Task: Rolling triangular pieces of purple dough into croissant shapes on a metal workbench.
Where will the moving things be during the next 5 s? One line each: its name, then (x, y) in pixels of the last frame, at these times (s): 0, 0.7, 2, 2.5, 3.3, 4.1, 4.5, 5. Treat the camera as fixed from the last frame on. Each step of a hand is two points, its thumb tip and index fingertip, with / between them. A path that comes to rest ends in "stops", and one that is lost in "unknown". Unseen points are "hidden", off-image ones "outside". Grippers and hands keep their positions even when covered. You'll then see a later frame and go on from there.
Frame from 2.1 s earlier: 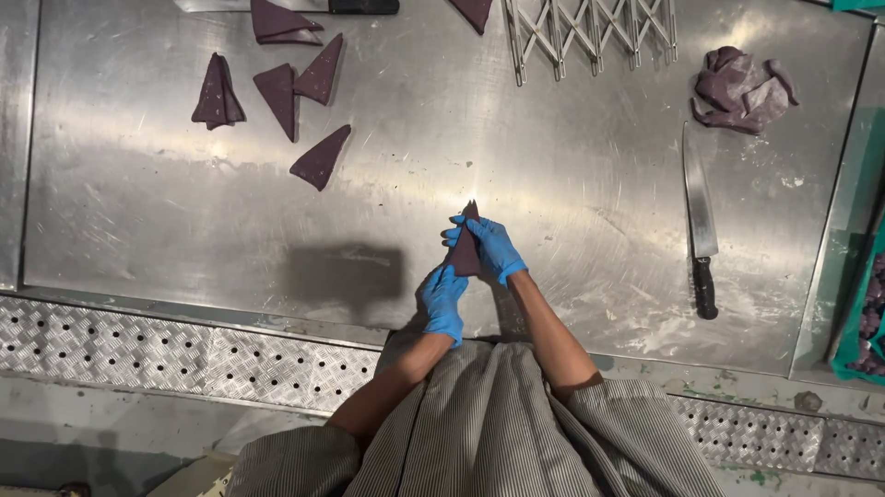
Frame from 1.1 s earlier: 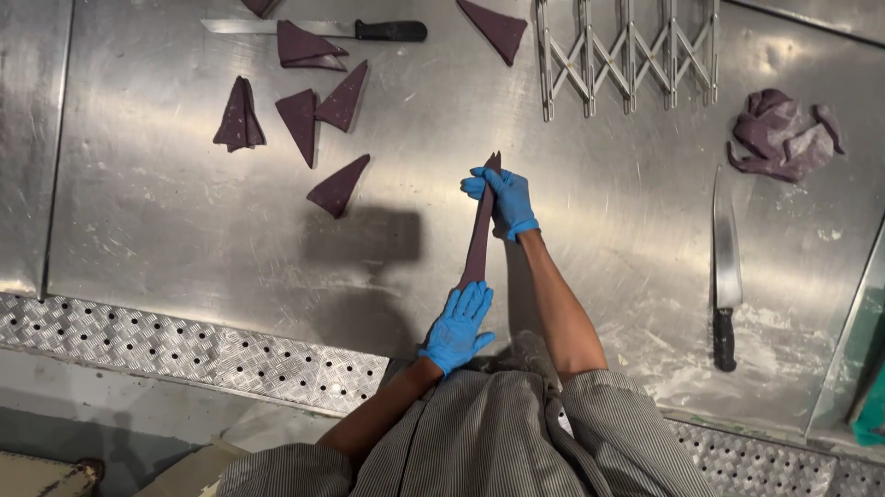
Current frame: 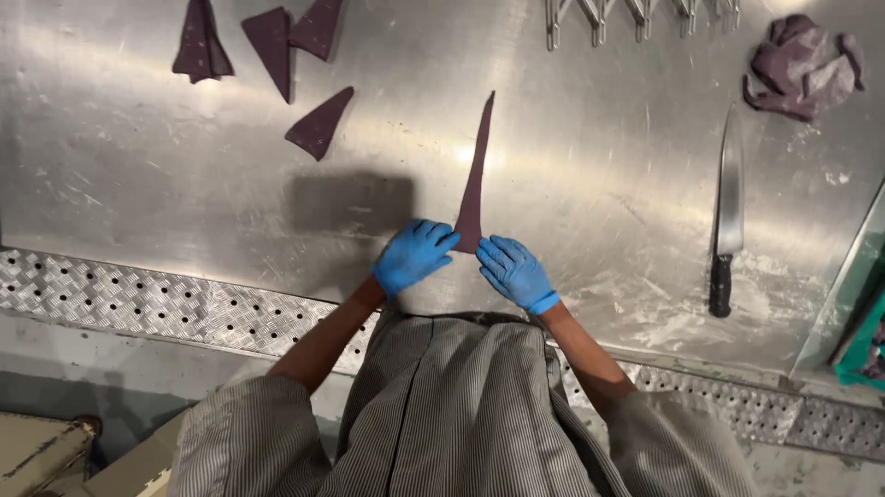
purple dough piece: (472, 200) (469, 203) (469, 200) (468, 202) (468, 201) (468, 194) (473, 194) (478, 172)
left hand: (449, 258)/(453, 233) (444, 243)/(447, 238) (460, 256)/(447, 241) (462, 245)/(450, 228) (447, 237)/(450, 226) (469, 222)/(465, 203) (473, 212)/(474, 181) (475, 173)/(482, 159)
right hand: (482, 267)/(480, 247) (477, 253)/(477, 245) (466, 255)/(477, 240) (465, 253)/(473, 239) (474, 241)/(473, 220) (465, 223)/(472, 203) (471, 215)/(477, 192) (491, 184)/(512, 143)

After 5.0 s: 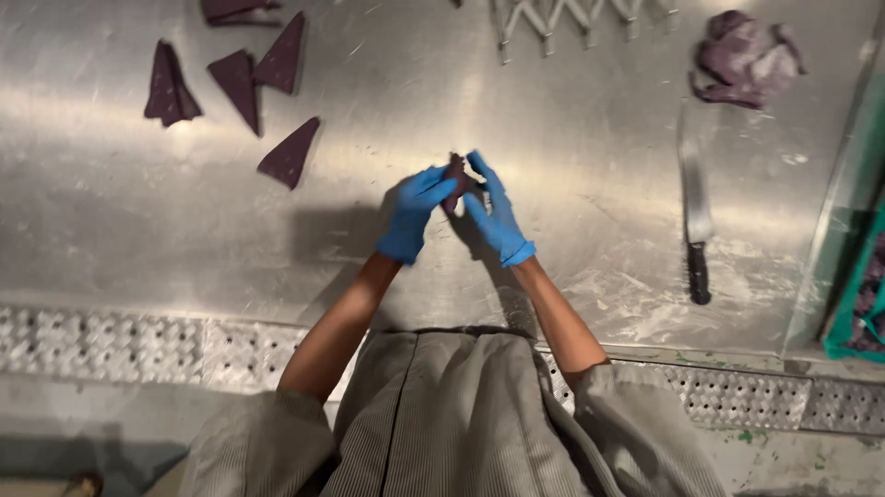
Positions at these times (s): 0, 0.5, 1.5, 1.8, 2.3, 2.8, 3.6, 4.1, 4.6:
purple dough piece: (454, 184) (493, 204) (700, 298) (717, 315) (723, 315) (743, 322) (829, 326) (829, 330) hidden
left hand: (450, 184)/(456, 170) (486, 208)/(497, 194) (704, 299)/(712, 279) (707, 308)/(710, 288) (709, 314)/(712, 287) (724, 306)/(734, 295) (668, 270)/(668, 264) (492, 224)/(476, 198) (420, 19)/outside
right hand: (467, 193)/(482, 152) (502, 212)/(507, 171) (715, 303)/(724, 259) (743, 325)/(747, 283) (747, 329)/(758, 290) (764, 328)/(762, 290) (820, 324)/(840, 321) (825, 314)/(814, 316) (668, 311)/(680, 312)

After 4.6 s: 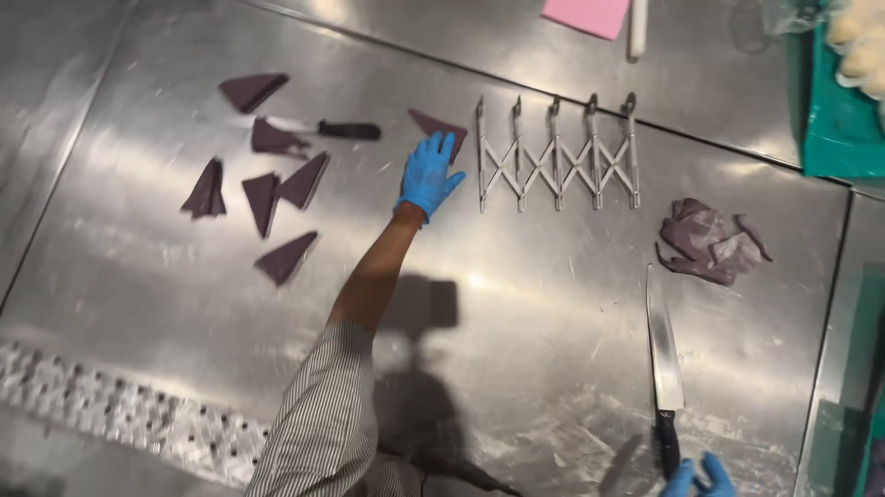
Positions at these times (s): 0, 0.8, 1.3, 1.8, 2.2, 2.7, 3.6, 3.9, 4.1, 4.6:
purple dough piece: (441, 131) (414, 136) (384, 317) (389, 336) (384, 327) (383, 321) (377, 317) (376, 323) stops
left hand: (462, 174)/(448, 134) (408, 143)/(411, 135) (380, 324)/(388, 304) (387, 360)/(388, 349) (396, 389)/(386, 344) (402, 388)/(393, 347) (392, 397)/(384, 344) (356, 371)/(360, 346) (351, 357)/(357, 351) (360, 355)/(361, 351)
right hand: (694, 462)/(708, 466) (544, 419)/(555, 406) (411, 311)/(398, 306) (389, 314)/(385, 308) (388, 309)/(384, 306) (384, 292)/(381, 293) (390, 222)/(390, 213) (385, 370)/(381, 351) (401, 367)/(391, 355) (388, 366)/(390, 356)

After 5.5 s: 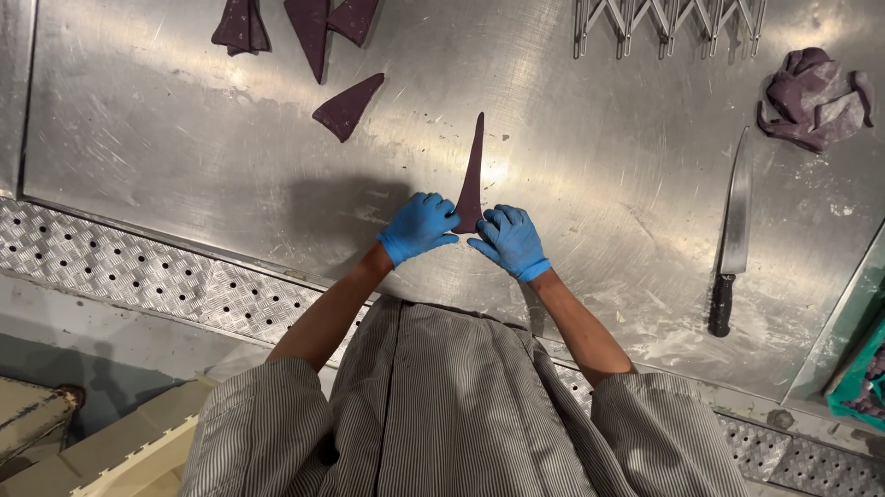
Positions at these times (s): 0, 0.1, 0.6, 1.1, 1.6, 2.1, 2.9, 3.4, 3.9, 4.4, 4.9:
purple dough piece: (470, 195) (471, 195) (473, 192) (474, 191) (473, 188) (474, 181) (485, 191) (593, 249) (694, 317) (727, 313) (765, 315)
left hand: (456, 240)/(453, 221) (460, 238)/(454, 220) (462, 219)/(454, 205) (463, 220)/(456, 214) (469, 212)/(468, 193) (476, 196)/(473, 174) (474, 190)/(488, 187) (583, 256)/(587, 245) (687, 314)/(689, 309) (726, 308)/(723, 300) (759, 299)/(761, 295)
right hand: (472, 242)/(482, 225) (470, 237)/(481, 221) (475, 220)/(487, 207) (479, 224)/(483, 205) (469, 218)/(477, 199) (473, 203)/(478, 176) (497, 205)/(511, 165) (600, 265)/(624, 234) (708, 331)/(734, 303) (743, 329)/(769, 304) (787, 329)/(801, 304)

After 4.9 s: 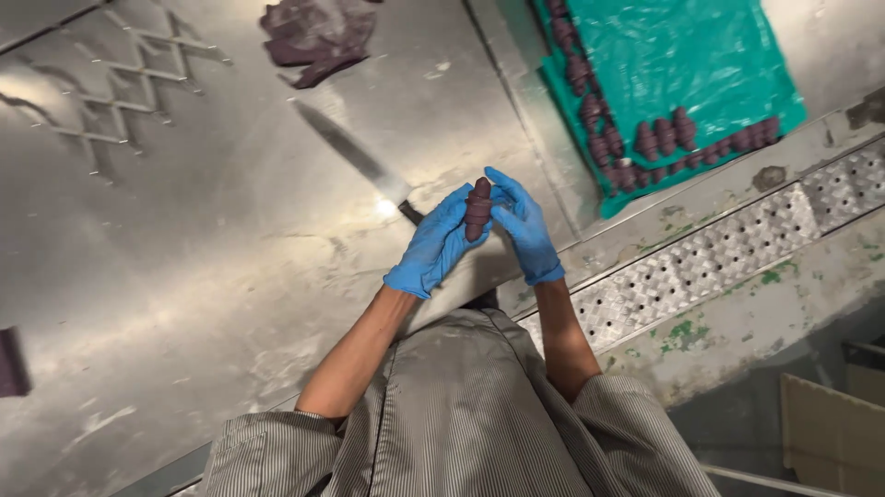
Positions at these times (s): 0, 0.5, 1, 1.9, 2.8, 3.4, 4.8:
purple dough piece: (477, 208) (610, 162) (709, 92) hidden hidden hidden hidden
purple dough triangle: (11, 364) hidden hidden (125, 346) (59, 413) (89, 409) (177, 375)
purple dough triangle: (12, 364) hidden hidden (135, 341) (111, 377) (203, 276) (228, 274)
left hand: (456, 204)/(474, 187) (538, 177)/(533, 167) (464, 184)/(460, 172) (165, 349)/(127, 352) (185, 360)/(182, 348) (171, 373)/(171, 362) (308, 363)/(265, 344)
right hand: (491, 208)/(488, 171) (622, 159)/(616, 154) (700, 93)/(712, 85) unknown

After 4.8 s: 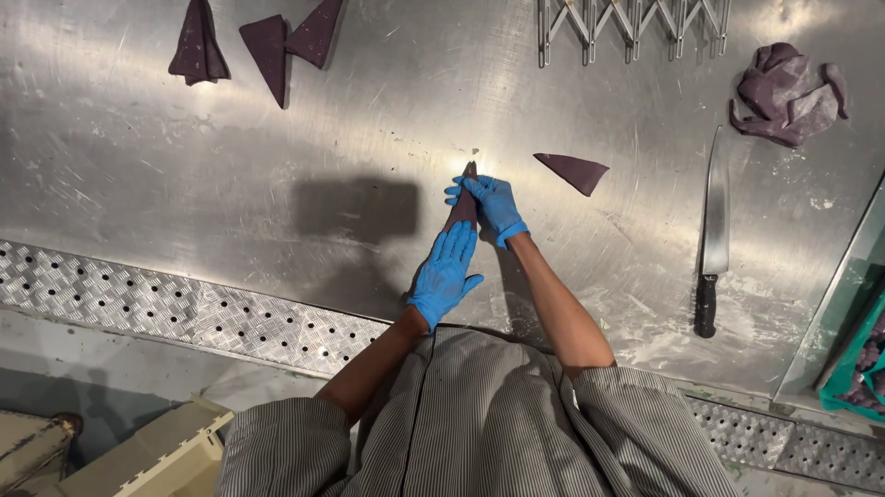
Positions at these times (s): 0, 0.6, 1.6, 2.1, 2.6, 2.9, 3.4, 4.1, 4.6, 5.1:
purple dough triangle: (463, 207) (468, 191) (461, 197) (462, 200) (465, 197) (461, 199) (463, 197) (462, 195) (462, 196) (465, 189)
left hand: (484, 276)/(470, 229) (487, 285)/(476, 238) (441, 243)/(441, 231) (433, 237)/(446, 226) (454, 229)/(454, 215) (447, 240)/(446, 222) (458, 241)/(448, 229) (453, 234)/(451, 223) (455, 232)/(459, 219) (463, 221)/(464, 197)
right hand: (467, 178)/(456, 179) (480, 78)/(468, 86) (480, 246)/(480, 235) (477, 246)/(476, 235) (469, 232)/(473, 223) (475, 240)/(473, 228) (466, 239)/(476, 229) (472, 230)/(474, 219) (471, 229)/(470, 215) (465, 221)/(469, 204)

